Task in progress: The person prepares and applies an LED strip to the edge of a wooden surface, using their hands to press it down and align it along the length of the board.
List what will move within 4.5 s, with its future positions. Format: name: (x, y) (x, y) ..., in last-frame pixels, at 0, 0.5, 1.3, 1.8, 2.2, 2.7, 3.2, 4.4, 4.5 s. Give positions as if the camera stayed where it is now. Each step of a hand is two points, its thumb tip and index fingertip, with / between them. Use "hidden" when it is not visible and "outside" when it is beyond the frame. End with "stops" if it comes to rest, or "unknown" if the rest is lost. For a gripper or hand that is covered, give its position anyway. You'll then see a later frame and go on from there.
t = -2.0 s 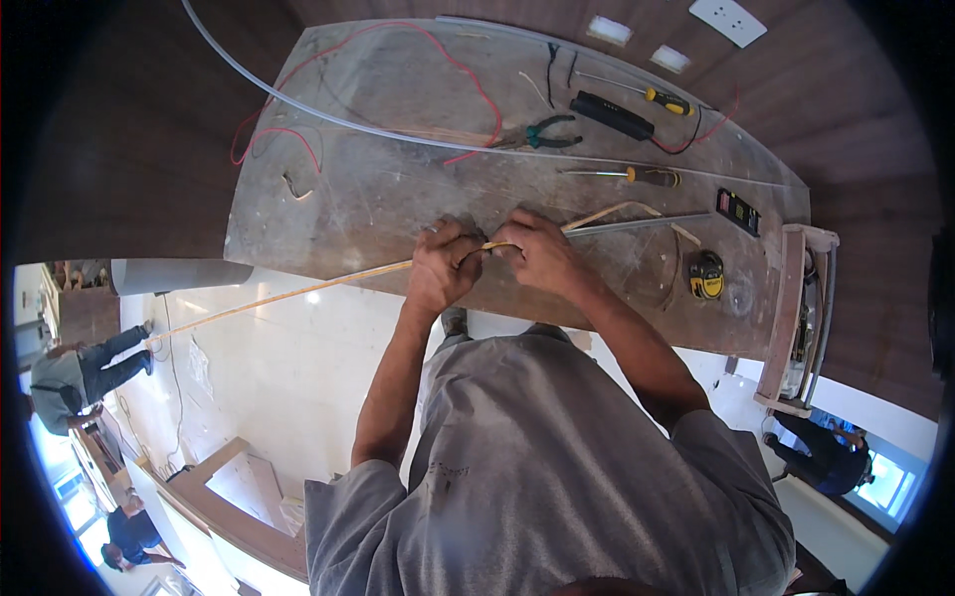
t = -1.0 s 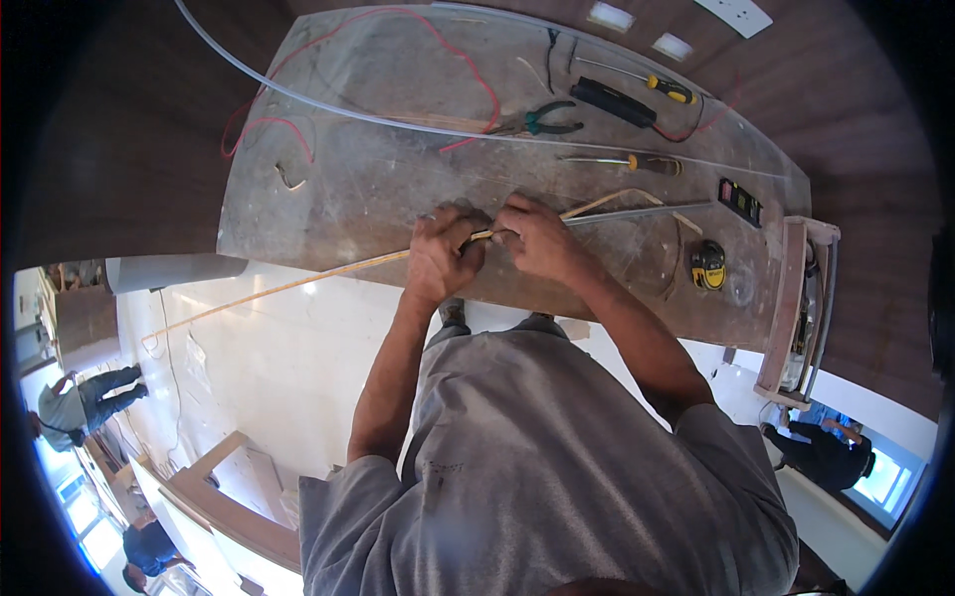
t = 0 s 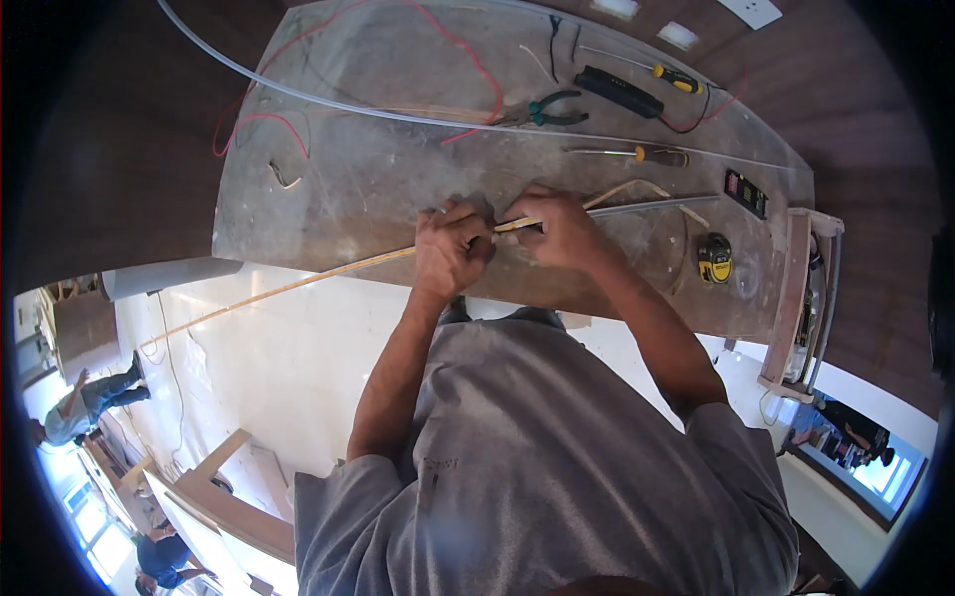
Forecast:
long aluminium channel: (600, 212) (598, 212) (592, 213) (608, 210) (604, 211) (606, 211) (604, 210) (582, 220) (584, 219)
left hand: (483, 239)/(486, 237) (485, 241)/(488, 235) (484, 240)/(491, 232) (484, 240)/(490, 233) (487, 240)/(493, 231) (497, 234)/(504, 213) (496, 232)/(505, 222) (490, 242)/(497, 230) (491, 239)/(498, 227)
right hand: (520, 231)/(509, 218) (516, 230)/(511, 222) (520, 236)/(516, 226) (530, 234)/(529, 222) (535, 232)/(530, 225) (534, 231)/(529, 224) (530, 235)/(520, 221) (659, 186)/(660, 175) (676, 180)/(677, 169)

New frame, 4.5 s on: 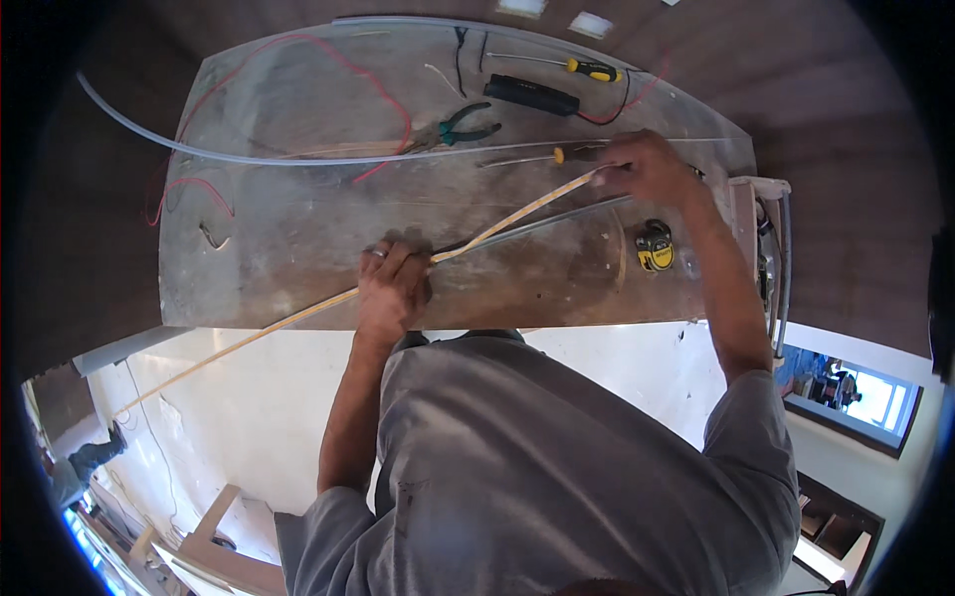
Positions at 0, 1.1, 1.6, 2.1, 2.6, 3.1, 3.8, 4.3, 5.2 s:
yellow LED strip: (443, 256) (438, 261) (431, 261) (439, 263) (443, 261) (441, 260) (432, 263) (431, 266) (413, 266)
long aluminium channel: (512, 232) (527, 229) (527, 229) (527, 228) (532, 228) (531, 230) (528, 233) stops
left hand: (421, 269)/(426, 255) (427, 268)/(429, 257) (424, 266)/(428, 252) (423, 270)/(428, 262) (424, 277)/(434, 261) (426, 276)/(434, 264) (419, 282)/(424, 265) (429, 285)/(427, 270) (401, 251)/(404, 245)
right hand: (602, 176)/(602, 165) (459, 264)/(450, 255) (461, 263)/(452, 255) (457, 263)/(451, 253) (460, 263)/(451, 254) (463, 272)/(459, 267) (466, 273)/(458, 265) (459, 283)/(448, 270) (453, 274)/(440, 260)

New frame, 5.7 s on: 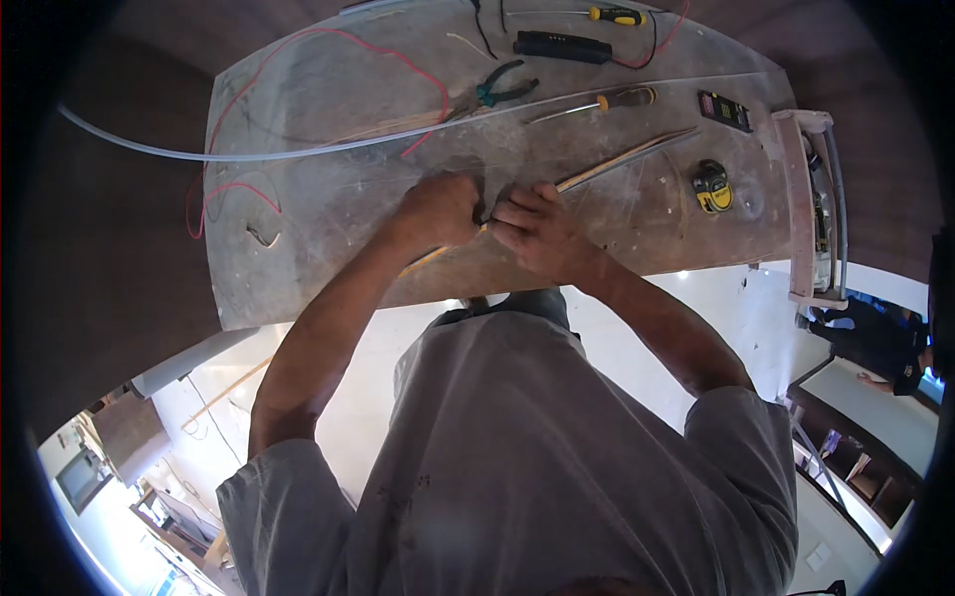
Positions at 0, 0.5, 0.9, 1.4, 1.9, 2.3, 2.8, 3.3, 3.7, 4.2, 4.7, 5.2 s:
yellow LED strip: (482, 228) (486, 226) (492, 222) (486, 240) (507, 233) (506, 241) (510, 243) (512, 238) (513, 241) (515, 237) stops
long aluminium channel: (576, 185) (585, 177) (595, 174) (537, 215) (585, 199) (547, 214) (535, 222) (521, 225) (530, 229) (616, 186) (620, 187) (610, 191)
screwdriver with brown and orange handle: (601, 103) (601, 103) (601, 103) (601, 103) (610, 106) (608, 132) (566, 133) (572, 152) stops
left hand: (469, 223)/(464, 213) (464, 221)/(464, 209) (463, 221)/(469, 210) (473, 257)/(473, 232) (495, 249)/(496, 220) (492, 264)/(493, 236) (497, 268)/(496, 240) (494, 254)/(492, 232) (503, 256)/(498, 230) (501, 258)/(504, 238) (504, 248)/(503, 223) (500, 242)/(506, 235)
right hand: (510, 238)/(499, 227) (512, 234)/(499, 222) (515, 210)/(510, 200) (573, 174)/(571, 167) (569, 124)/(562, 113) (579, 165)/(555, 156) (541, 174)/(516, 162) (545, 237)/(537, 221) (538, 234)/(546, 224) (537, 236)/(530, 227) (530, 238)/(523, 228) (524, 232)/(526, 226)

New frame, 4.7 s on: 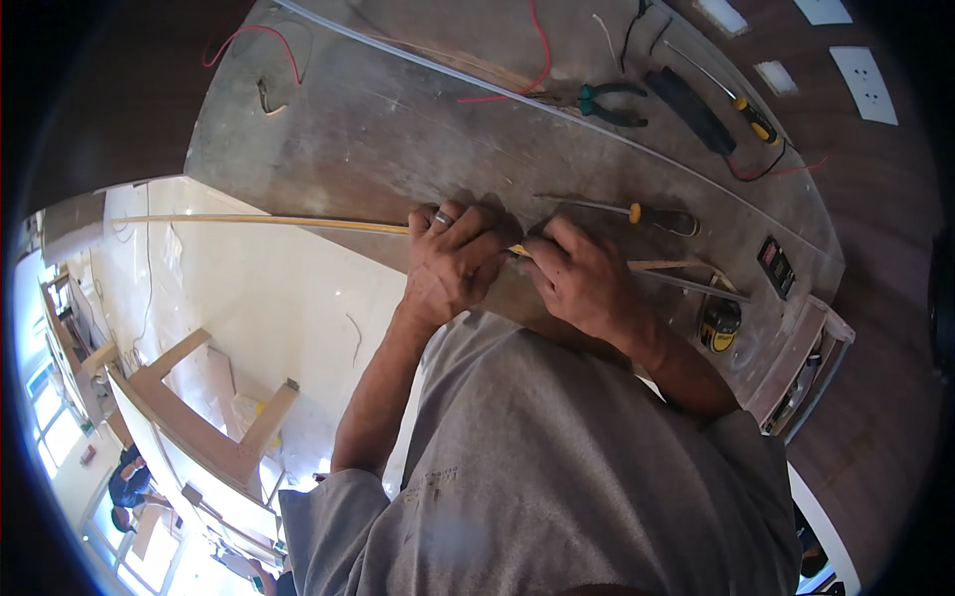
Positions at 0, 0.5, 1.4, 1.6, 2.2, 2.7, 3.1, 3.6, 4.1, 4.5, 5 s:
yellow LED strip: (516, 249) (517, 244) (500, 240) (508, 242) (502, 239) (500, 238) (492, 231) (506, 233) (502, 231) (511, 229) (517, 233)
long aluminium channel: (649, 274) (637, 271) (642, 273) (643, 272) (639, 271) (629, 265) (630, 259) (628, 259) (627, 259) (625, 256) (638, 258)
left hand: (500, 253)/(515, 231) (500, 244)/(510, 243) (485, 255)/(505, 212) (492, 249)/(510, 221) (463, 235)/(477, 219) (476, 228)/(481, 219) (482, 250)/(496, 216) (489, 239)/(497, 227) (490, 239)/(499, 223) (487, 239)/(503, 222) (495, 235)/(505, 227)
right hand: (531, 261)/(531, 247) (529, 251)/(535, 247) (529, 256)/(528, 241) (525, 251)/(530, 240) (530, 250)/(535, 235) (522, 254)/(520, 236) (515, 244)/(518, 232) (521, 246)/(527, 238) (526, 246)/(527, 238) (527, 245)/(528, 238) (541, 246)/(532, 224)

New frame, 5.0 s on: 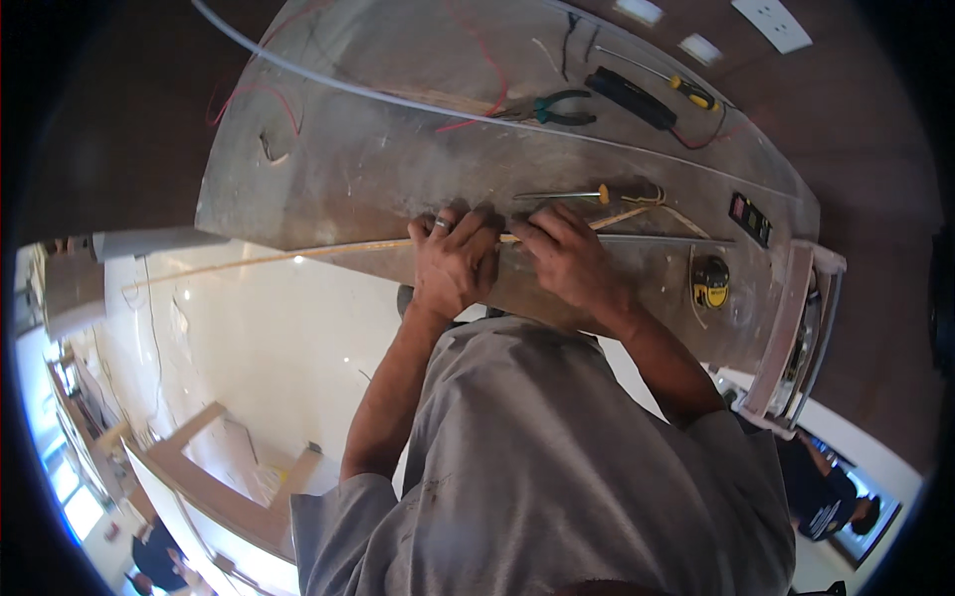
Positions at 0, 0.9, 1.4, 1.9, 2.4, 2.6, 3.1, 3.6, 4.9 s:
long aluminium channel: (618, 237) (614, 236) (622, 236) (614, 235) (613, 236) (616, 236) (673, 236) (597, 237) (616, 237)
left hand: (488, 245)/(496, 235) (497, 238)/(505, 230) (500, 239)/(502, 234) (497, 240)/(499, 234) (500, 241)/(510, 226) (498, 237)/(508, 224) (499, 243)/(505, 235) (495, 242)/(503, 237) (501, 243)/(514, 227)
right hand: (530, 246)/(518, 228) (531, 247)/(528, 233) (536, 244)/(536, 231) (537, 245)/(537, 233) (535, 244)/(535, 234) (536, 243)/(532, 231) (580, 236)/(581, 218) (687, 226)/(688, 219) (537, 248)/(529, 233)

